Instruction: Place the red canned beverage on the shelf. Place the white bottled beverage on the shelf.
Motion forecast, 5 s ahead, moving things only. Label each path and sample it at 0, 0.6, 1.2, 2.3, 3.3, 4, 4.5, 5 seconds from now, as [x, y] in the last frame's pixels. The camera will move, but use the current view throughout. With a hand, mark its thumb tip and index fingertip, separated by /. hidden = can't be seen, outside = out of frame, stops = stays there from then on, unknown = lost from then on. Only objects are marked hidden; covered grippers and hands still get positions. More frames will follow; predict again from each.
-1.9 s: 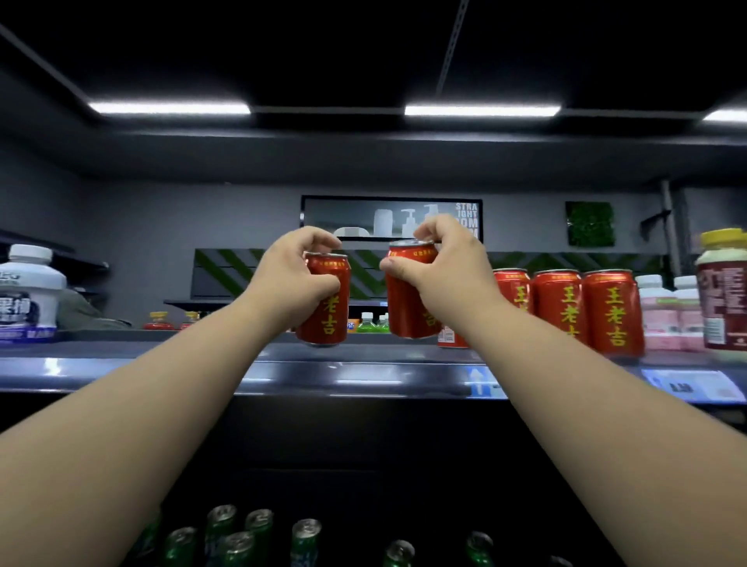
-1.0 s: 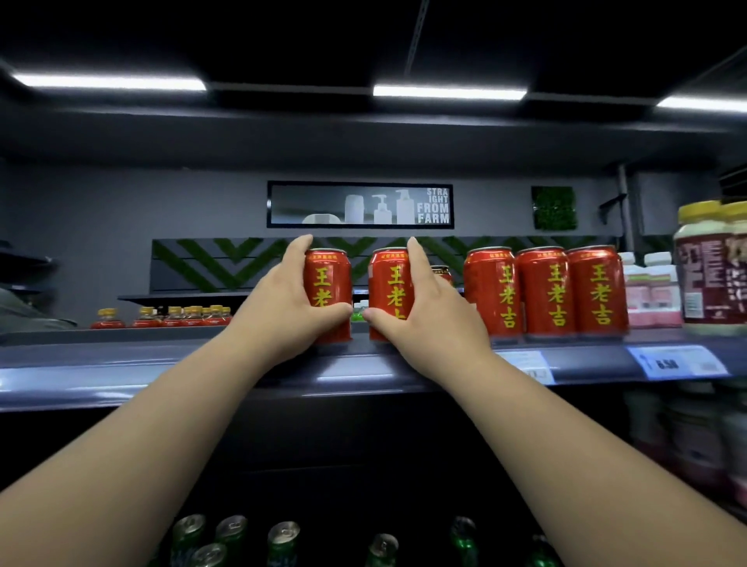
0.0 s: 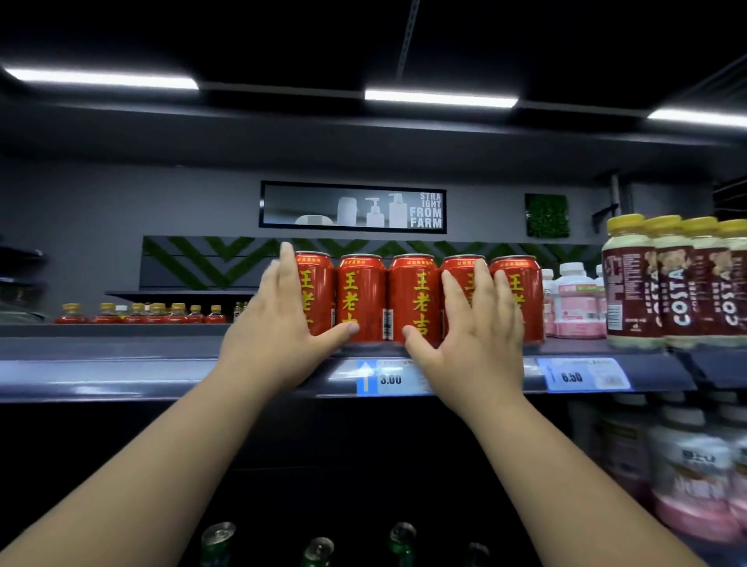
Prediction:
left hand: [358, 323]/[288, 237] [413, 356]/[401, 308] outside/[322, 541] outside outside outside outside outside
right hand: [407, 320]/[449, 264] [419, 346]/[449, 302] outside/[387, 515] outside outside outside outside outside

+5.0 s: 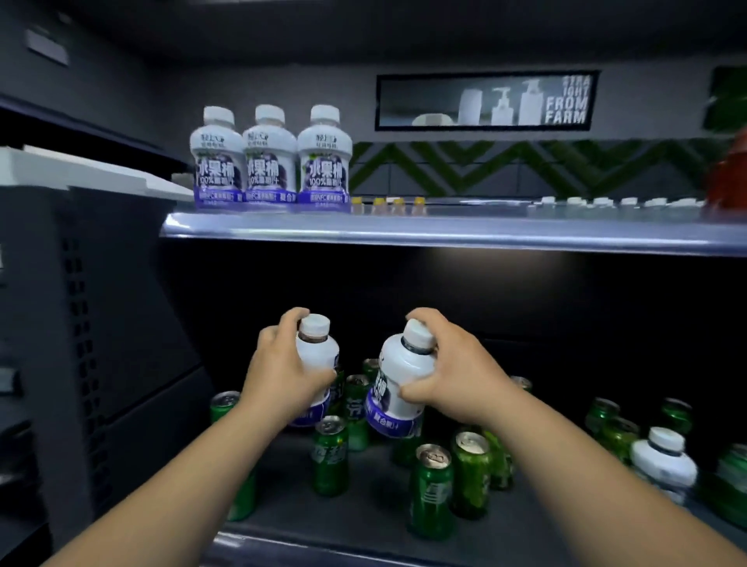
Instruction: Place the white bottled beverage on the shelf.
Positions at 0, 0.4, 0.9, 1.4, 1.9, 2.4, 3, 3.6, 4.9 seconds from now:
white grape juice bottle: [312, 371] [402, 343] [461, 150] [438, 145] [426, 165] stops
white grape juice bottle: [400, 380] [507, 349] [579, 141] [516, 144] [510, 161] [508, 166] [501, 165] [501, 162] [495, 164]
left hand: [331, 371]/[309, 312] [438, 339]/[394, 241] [512, 134]/[465, 16] [471, 126]/[437, 64] [452, 149]/[421, 119] [460, 180]/[395, 134] [453, 174]/[396, 122] [458, 178]/[393, 128] [456, 181]/[399, 124]
right hand: [402, 393]/[402, 323] [496, 360]/[520, 255] [571, 132]/[617, 14] [506, 132]/[540, 68] [507, 150]/[536, 112] [480, 176]/[542, 123] [485, 178]/[548, 126] [469, 181]/[531, 145] [476, 181]/[539, 125]

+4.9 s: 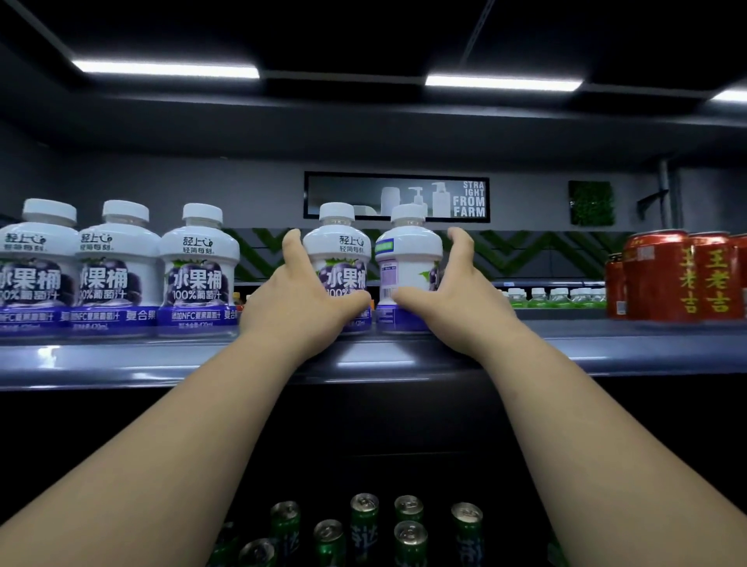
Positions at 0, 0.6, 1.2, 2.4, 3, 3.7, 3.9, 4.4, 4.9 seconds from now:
white grape juice bottle: [337, 269] [336, 266] [338, 267] [257, 268] stops
white grape juice bottle: [409, 269] [406, 267] [405, 267] [329, 267] stops
left hand: [366, 290]/[296, 224] [362, 288]/[299, 231] [361, 286]/[294, 221] [269, 287]/[217, 278] [257, 293]/[209, 253] outside outside outside outside/[646, 565]
right hand: [388, 291]/[450, 229] [374, 300]/[440, 236] [379, 305]/[435, 216] [295, 299]/[364, 220] [292, 292]/[365, 219] outside outside outside outside

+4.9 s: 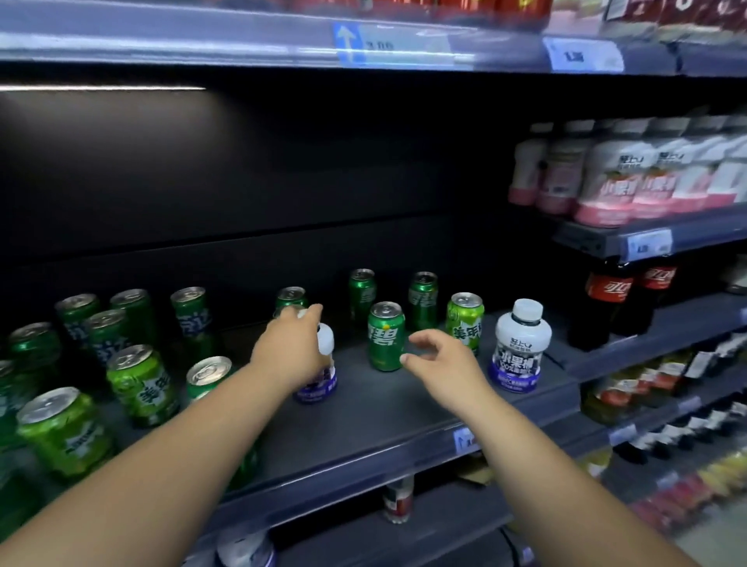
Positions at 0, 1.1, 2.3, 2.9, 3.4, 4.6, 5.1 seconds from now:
white grape juice bottle: [315, 362] [445, 354] outside outside outside outside outside
white grape juice bottle: [519, 345] [502, 347] hidden outside outside outside outside
left hand: [330, 361]/[318, 307] [465, 388]/[440, 345] unknown
right hand: [401, 357]/[407, 339] [488, 374]/[512, 339] unknown

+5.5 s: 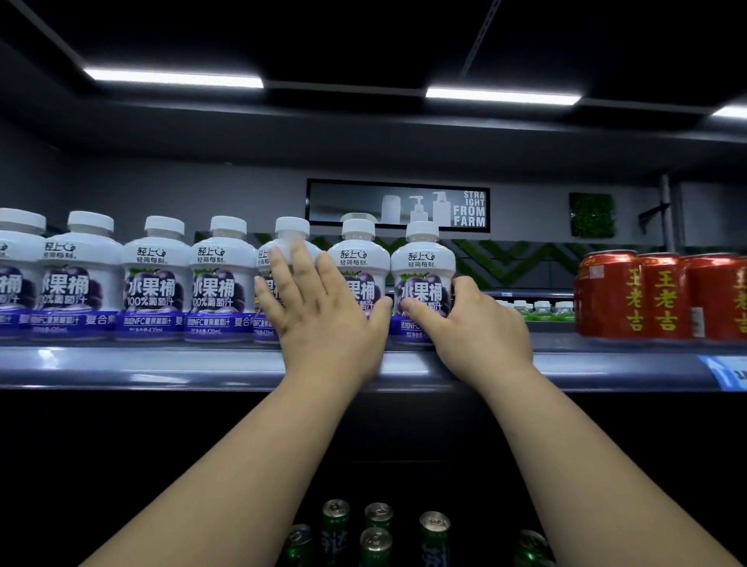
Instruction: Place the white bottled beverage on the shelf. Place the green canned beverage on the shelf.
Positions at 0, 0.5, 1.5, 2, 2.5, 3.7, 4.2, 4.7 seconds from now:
left hand: [378, 291]/[313, 247] [371, 298]/[319, 245] outside outside outside outside outside outside
right hand: [404, 297]/[450, 306] [411, 296]/[456, 303] outside outside outside outside outside outside

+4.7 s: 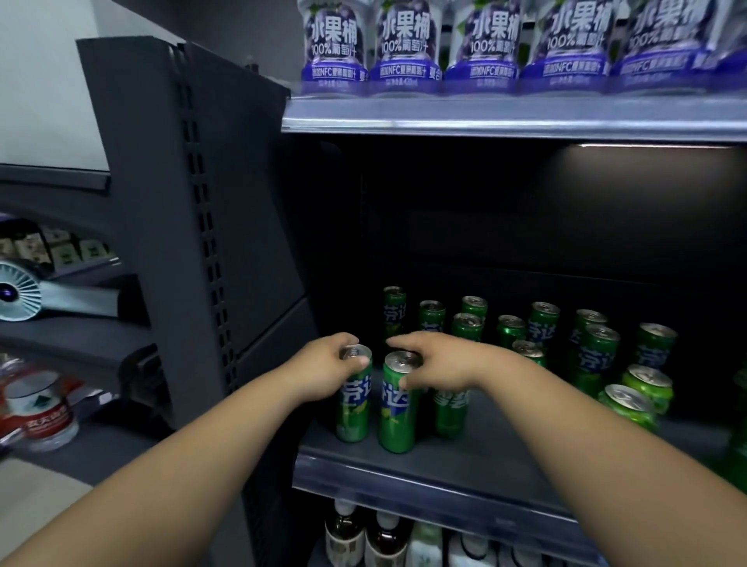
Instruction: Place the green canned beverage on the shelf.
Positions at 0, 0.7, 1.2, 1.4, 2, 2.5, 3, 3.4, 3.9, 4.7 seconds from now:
tall green Fanta can: [354, 393] [367, 379] [372, 355] [374, 355] [371, 354] [364, 372] stops
tall green Fanta can: [399, 401] [383, 413] [368, 410] [368, 412] [369, 404] stops
green Sprite can: [451, 409] [451, 409] [451, 409] [451, 409] [453, 400] [564, 343] outside outside outside hidden
green Sprite can: [601, 428] [601, 428] [601, 428] [601, 428] [601, 428] [601, 428] [652, 461] [721, 481] [733, 483] hidden
left hand: [365, 357]/[360, 343] [363, 338]/[374, 339] [363, 342]/[377, 341] [366, 342]/[377, 346] [370, 334]/[378, 341] [484, 366]/[493, 363] [651, 494]/[616, 442] [720, 516]/[681, 450] [621, 444]/[606, 415] [405, 310]/[402, 292]
right hand: [398, 382]/[387, 337] [380, 390]/[387, 360] [366, 389]/[387, 382] [368, 390]/[388, 379] [444, 399]/[435, 347] [549, 349]/[547, 300] outside outside [703, 413]/[696, 377] [439, 325]/[435, 294]

